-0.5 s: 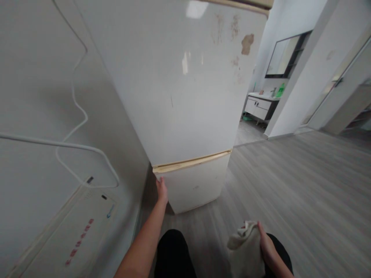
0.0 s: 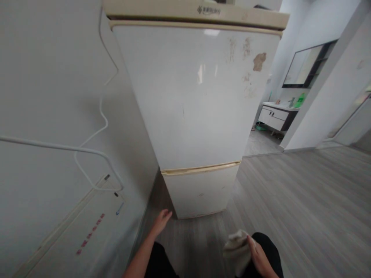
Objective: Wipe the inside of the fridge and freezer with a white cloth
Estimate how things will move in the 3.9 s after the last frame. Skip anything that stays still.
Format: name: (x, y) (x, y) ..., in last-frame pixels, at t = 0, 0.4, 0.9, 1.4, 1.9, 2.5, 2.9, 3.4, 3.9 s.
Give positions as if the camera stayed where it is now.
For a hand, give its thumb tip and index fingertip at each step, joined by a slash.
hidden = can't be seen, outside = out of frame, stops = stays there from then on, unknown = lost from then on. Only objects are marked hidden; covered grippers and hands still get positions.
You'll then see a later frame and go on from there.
white cloth: (237, 250) (248, 262) (245, 256) (246, 253) (245, 255) stops
left hand: (172, 221)/(168, 223) (172, 244)/(172, 248) (176, 240)/(175, 245) (174, 241)/(173, 245) (173, 242)/(173, 245) (173, 242)/(173, 240) (173, 242)/(173, 245) (173, 213)/(172, 209) (165, 151)/(161, 155)
right hand: (247, 237)/(241, 241) (253, 249)/(252, 253) (252, 239)/(250, 245) (250, 238)/(251, 243) (253, 240)/(250, 242) (252, 238)/(251, 244) stops

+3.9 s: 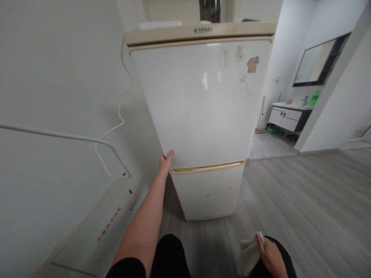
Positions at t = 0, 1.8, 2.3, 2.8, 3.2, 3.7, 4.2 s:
white cloth: (249, 254) hidden hidden hidden outside outside outside
large white fridge door: (204, 109) (343, 155) (343, 155) (343, 155) (343, 155) outside hidden
small white freezer door: (209, 193) (205, 196) (203, 200) (225, 220) (250, 244) (271, 238) (276, 224)
left hand: (172, 150)/(169, 154) (175, 170)/(172, 172) (173, 174)/(170, 176) (211, 276)/(204, 274) (234, 254)/(234, 250) (319, 231)/(298, 202) unknown

